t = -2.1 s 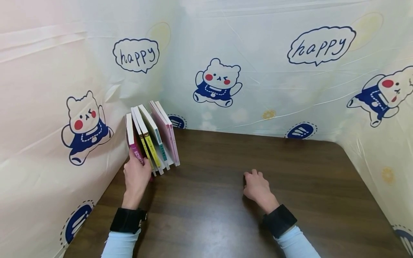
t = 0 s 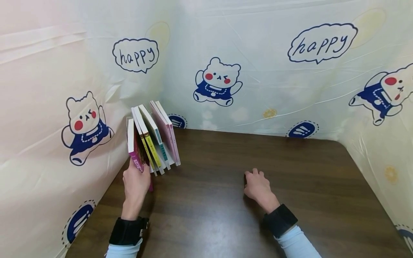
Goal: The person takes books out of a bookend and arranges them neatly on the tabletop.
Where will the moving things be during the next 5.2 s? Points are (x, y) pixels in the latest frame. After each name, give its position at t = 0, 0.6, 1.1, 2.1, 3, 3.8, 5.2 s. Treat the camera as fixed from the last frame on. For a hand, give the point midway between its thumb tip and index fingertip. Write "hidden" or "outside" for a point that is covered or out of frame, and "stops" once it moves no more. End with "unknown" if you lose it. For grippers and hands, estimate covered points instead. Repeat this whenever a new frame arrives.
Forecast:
magenta fairy-tale book: (136, 151) (135, 152) (135, 154) (135, 159) (135, 163) (140, 165) (162, 161)
left hand: (134, 158) (133, 160) (134, 161) (132, 168) (133, 175) (138, 181) (158, 172)

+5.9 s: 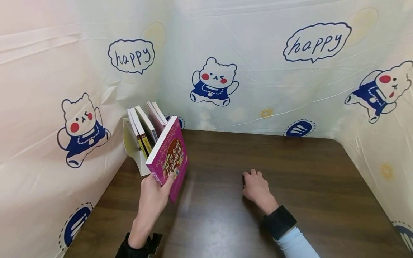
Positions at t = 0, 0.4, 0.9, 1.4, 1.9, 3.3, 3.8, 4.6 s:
magenta fairy-tale book: (170, 158) (177, 157) (186, 153) (194, 148) (198, 149) (211, 149) stops
left hand: (164, 168) (170, 166) (179, 162) (186, 157) (189, 155) (198, 151) (196, 148) (193, 145)
right hand: (239, 181) (239, 181) (239, 181) (239, 181) (237, 179) (223, 148) stops

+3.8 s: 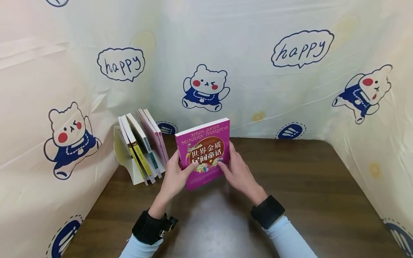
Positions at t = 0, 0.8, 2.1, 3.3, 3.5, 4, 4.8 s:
magenta fairy-tale book: (205, 154) (205, 153) (209, 156) (219, 161) (222, 164) (227, 169) (231, 176)
left hand: (189, 154) (186, 152) (184, 150) (192, 154) (196, 156) (203, 163) (213, 177)
right hand: (216, 152) (217, 153) (219, 157) (227, 163) (230, 164) (236, 169) (242, 176)

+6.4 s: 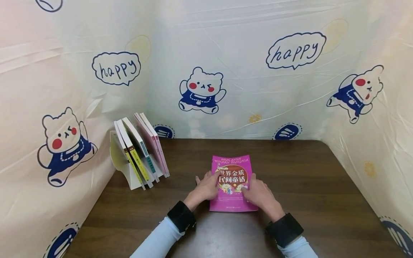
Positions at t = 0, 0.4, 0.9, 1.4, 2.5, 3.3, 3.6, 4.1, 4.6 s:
left hand: (214, 179) (214, 179) (214, 180) (214, 180) (213, 181) (212, 188) (211, 190) (208, 187) (196, 181)

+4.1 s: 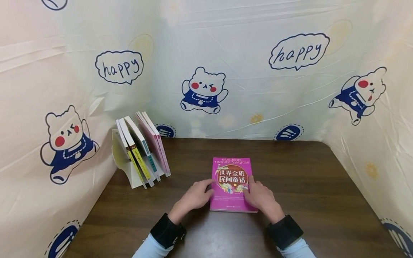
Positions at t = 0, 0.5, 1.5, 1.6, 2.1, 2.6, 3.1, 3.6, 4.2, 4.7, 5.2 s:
left hand: (209, 187) (197, 181) (159, 178) (155, 179) (139, 182) (129, 173) (128, 168) stops

